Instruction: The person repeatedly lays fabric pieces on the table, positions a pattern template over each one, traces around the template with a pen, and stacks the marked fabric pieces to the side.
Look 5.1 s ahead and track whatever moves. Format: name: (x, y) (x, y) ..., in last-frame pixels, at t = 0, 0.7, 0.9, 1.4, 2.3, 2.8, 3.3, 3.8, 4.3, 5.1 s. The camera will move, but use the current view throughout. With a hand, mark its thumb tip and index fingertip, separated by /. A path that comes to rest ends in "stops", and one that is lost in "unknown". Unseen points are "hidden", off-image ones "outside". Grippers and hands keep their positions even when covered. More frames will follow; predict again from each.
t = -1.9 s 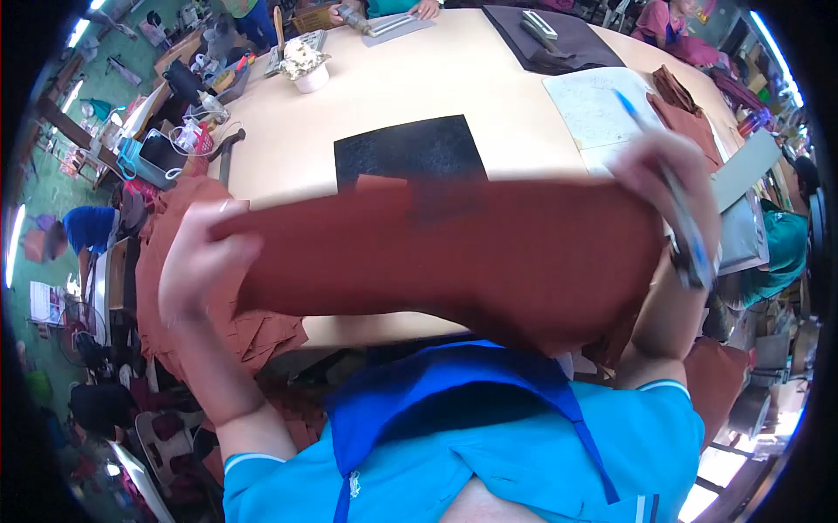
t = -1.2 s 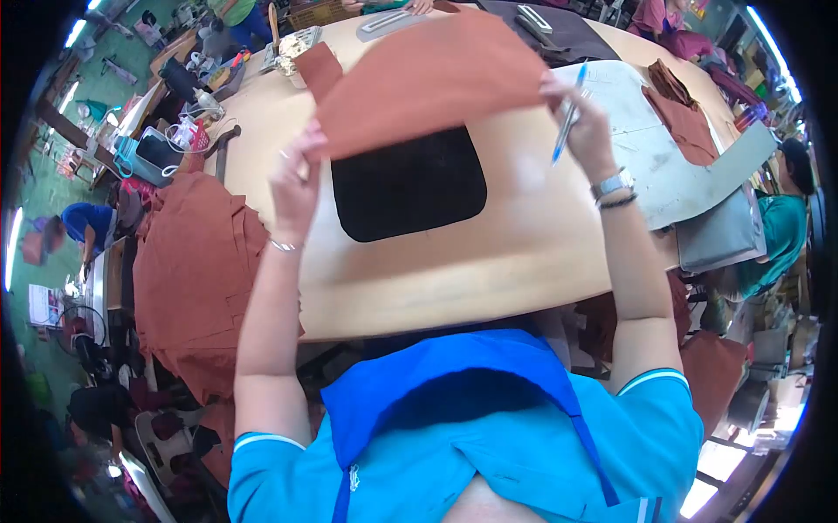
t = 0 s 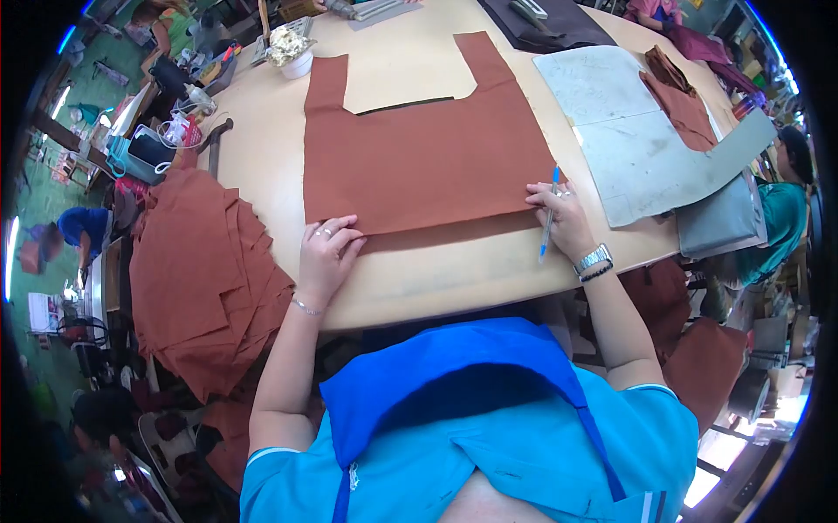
rust-brown U-shaped fabric piece: (426, 163) (345, 82) stops
pale grey U-shaped pattern template: (635, 141) (642, 144) (626, 126) (537, 72) (434, 188) stops
blue ballpoint pen: (550, 212) (663, 210) (676, 199) (639, 189) (568, 174) (563, 166) (563, 167) (574, 173) (576, 181) (574, 182)
left hand: (361, 239)/(356, 238) (375, 282)/(362, 266) (374, 280)/(361, 266) (330, 168)/(344, 160) (325, 209)/(308, 197) stops
right hand: (538, 211)/(534, 202) (655, 186)/(663, 193) (661, 160)/(670, 155) (657, 16)/(624, 1) (537, 173)/(552, 151) (533, 169)/(549, 150) (542, 171)/(552, 156) (548, 169)/(556, 158) stops

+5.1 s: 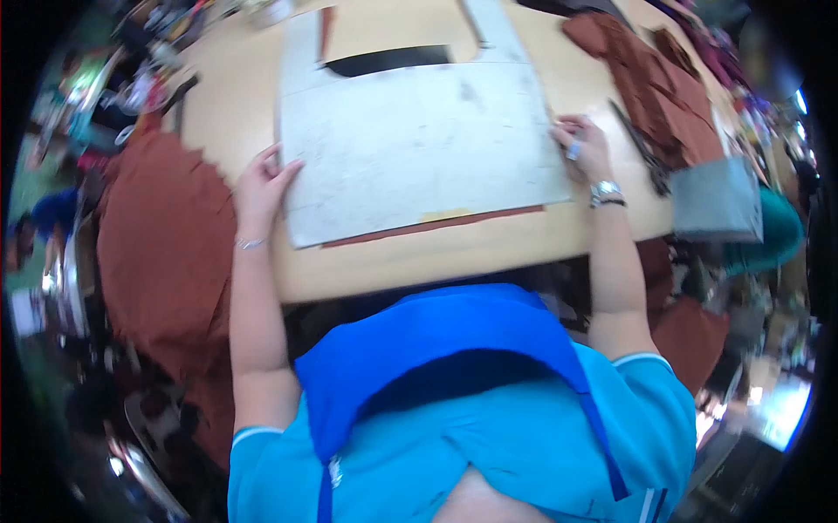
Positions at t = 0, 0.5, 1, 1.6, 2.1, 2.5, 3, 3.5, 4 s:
blue ballpoint pen: (575, 146) (573, 143) (585, 143) (535, 98) (450, 61) (447, 66) (418, 49) (352, 49) (383, 35)
left hand: (300, 166)/(277, 150) (299, 164)/(278, 147) (293, 154)/(270, 143) (397, 88)/(393, 70) (397, 89)/(391, 73) (375, 111)/(364, 93) (374, 109)/(348, 86) stops
right hand: (552, 130)/(557, 121) (552, 131)/(557, 122) (559, 120)/(563, 115) (518, 73)/(499, 77) (421, 64)/(426, 64) (420, 69)/(424, 70) (387, 53)/(388, 52) (328, 62)/(334, 62) (353, 41)/(352, 42)

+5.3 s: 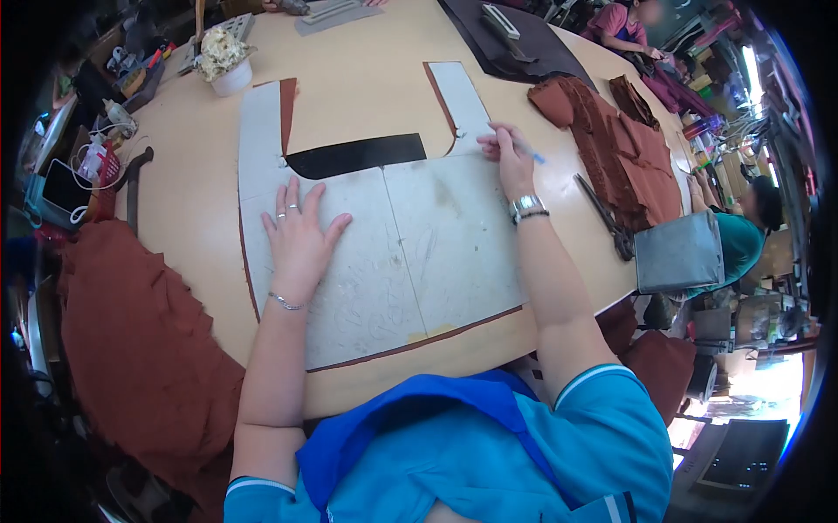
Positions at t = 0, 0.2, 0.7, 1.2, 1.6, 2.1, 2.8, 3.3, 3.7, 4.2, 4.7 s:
rust-brown U-shaped fabric piece: (288, 102) (288, 102) (288, 102) (386, 237) (286, 261) (189, 486) (260, 519) (260, 519) hidden hidden hidden
rust-brown U-shaped fabric piece: hidden hidden hidden (133, 430) (133, 430) (133, 430) (133, 430) (128, 390) (354, 301) (496, 473) outside
pale grey U-shaped pattern template: (399, 248) (399, 248) (410, 279) (589, 169) (573, 164) stops
blue ballpoint pen: (520, 145) (534, 216) (569, 256) (669, 263) (529, 232) (518, 232) (516, 233) (517, 245) (475, 296) (728, 363) (660, 17)
left hand: (343, 216)/(315, 186) (345, 220)/(317, 188) (324, 267)/(264, 232) (283, 254)/(243, 241) (137, 272)/(134, 262) outside (157, 442)/(139, 431) (129, 339)/(126, 326) (388, 341)/(392, 329) outside unknown
right hand: (497, 129)/(489, 130) (518, 201)/(522, 194) (539, 247)/(540, 226) (674, 234)/(686, 229) (511, 218)/(514, 196) (495, 221)/(496, 203) (497, 223)/(496, 206) (514, 214)/(495, 199) (450, 295)/(443, 293) (695, 369)/(690, 353) outside

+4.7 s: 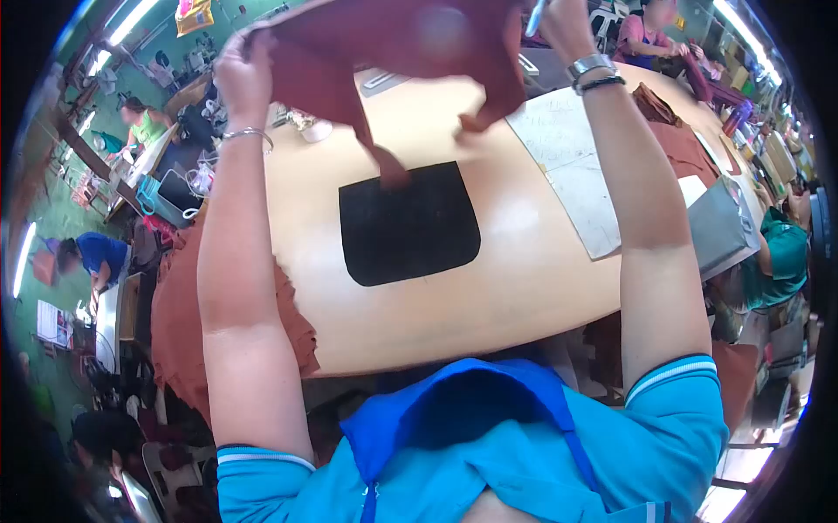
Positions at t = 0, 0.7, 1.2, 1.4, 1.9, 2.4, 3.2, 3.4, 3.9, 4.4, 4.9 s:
rust-brown U-shaped fabric piece: (399, 39) (430, 226) (358, 154) stops
pale grey U-shaped pattern template: (572, 163) (572, 163) (572, 163) (599, 173) (580, 95) (460, 180) (441, 259) stops
blue ballpoint pen: (537, 16) (548, 251) (646, 235) (653, 235) (666, 97) (591, 105) (556, 226) (556, 227) (552, 221) (561, 225) (563, 226)
left hand: (268, 29)/(268, 28) (360, 293)/(366, 284) (362, 336)/(367, 325) (375, 341)/(370, 328) (356, 292)/(356, 286) (330, 212)/(346, 210) (340, 278)/(323, 260) stops
right hand: outside (537, 249)/(532, 241) (630, 215)/(648, 224) (642, 214)/(654, 232) (628, 74)/(628, 65) (538, 96)/(527, 83) (532, 228)/(544, 211) (532, 229)/(545, 211) (530, 228)/(543, 212) (541, 228)/(546, 217) (542, 227)/(546, 216)

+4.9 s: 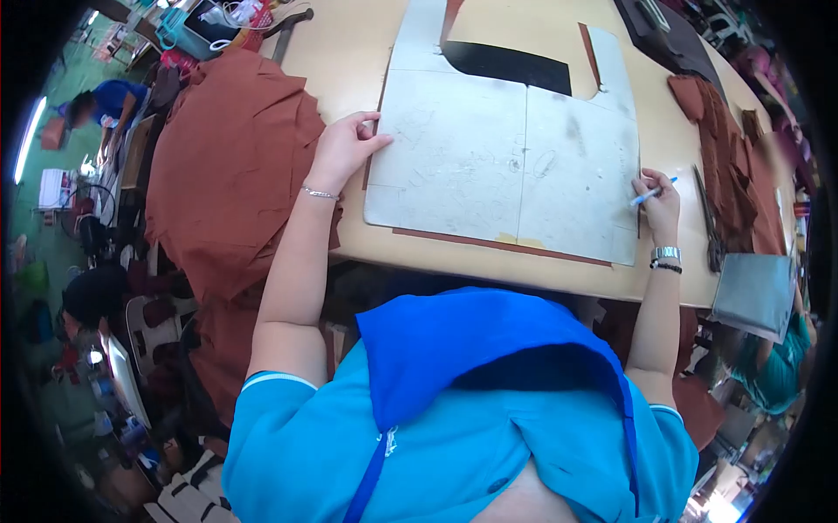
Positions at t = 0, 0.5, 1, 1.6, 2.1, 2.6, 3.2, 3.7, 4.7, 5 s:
pale grey U-shaped pattern template: (517, 163) (516, 166) (516, 166) (516, 166) (516, 166) (516, 166) (516, 166) (516, 166) (528, 191) (521, 196)
blue ballpoint pen: (653, 192) (659, 164) (580, 99) (563, 98) (517, 54) (480, 49) (521, 50) (635, 105) (653, 200) (677, 211)
left hand: (389, 140)/(377, 119) (477, 104)/(472, 79) (506, 110)/(508, 85) (484, 114)/(474, 90) (482, 117)/(462, 80) unknown
right hand: (634, 181)/(640, 171) (666, 144)/(638, 137) (554, 92)/(554, 91) (541, 92)/(543, 93) (487, 54)/(487, 54) (454, 54)/(457, 54) (493, 46)/(492, 47) (614, 97)/(615, 100) (646, 185)/(654, 181) (654, 189)/(654, 182)

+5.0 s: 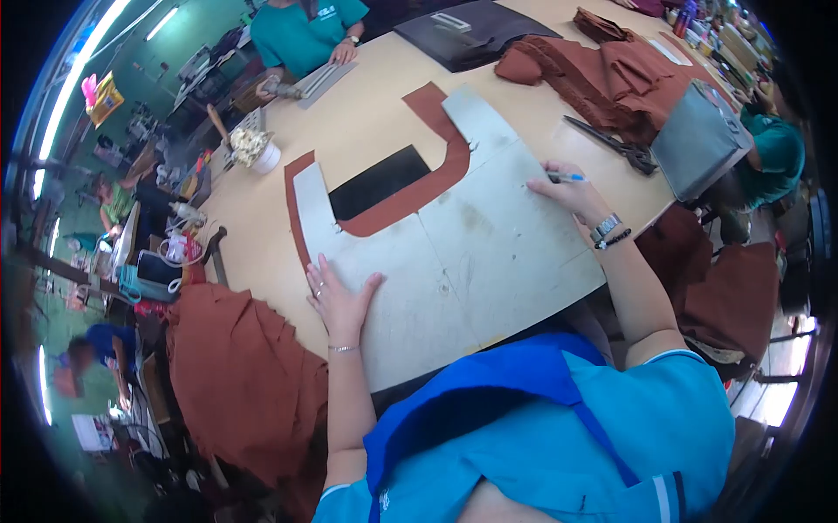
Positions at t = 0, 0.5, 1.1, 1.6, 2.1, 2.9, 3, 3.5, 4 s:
rust-brown U-shaped fabric piece: (399, 207) (426, 256) (234, 393) outside (294, 509) (294, 509) (294, 509) hidden hidden
rust-brown U-shaped fabric piece: hidden (238, 383) (238, 383) (238, 383) (238, 383) (367, 250) (387, 254) (456, 322) (339, 113)
pale grey U-shaped pattern template: (445, 275) (562, 110) (547, 104) stops
blue ballpoint pen: (563, 177) (676, 151) (523, 178) (521, 179) (523, 181) (457, 257) (481, 250) (634, 193) outside
left hand: (369, 274)/(319, 259) (339, 273)/(306, 274) (174, 431)/(179, 420) outside (241, 433)/(218, 425) (429, 274)/(425, 268) (428, 289)/(422, 281) (286, 394)/(281, 390) (209, 130)/(210, 127)
right hand: (529, 183)/(530, 174) (666, 118)/(683, 119) (498, 176)/(500, 154) (495, 177)/(498, 158) (498, 178)/(498, 157) (439, 269)/(425, 254) (463, 258)/(450, 249) (588, 232)/(584, 217) outside

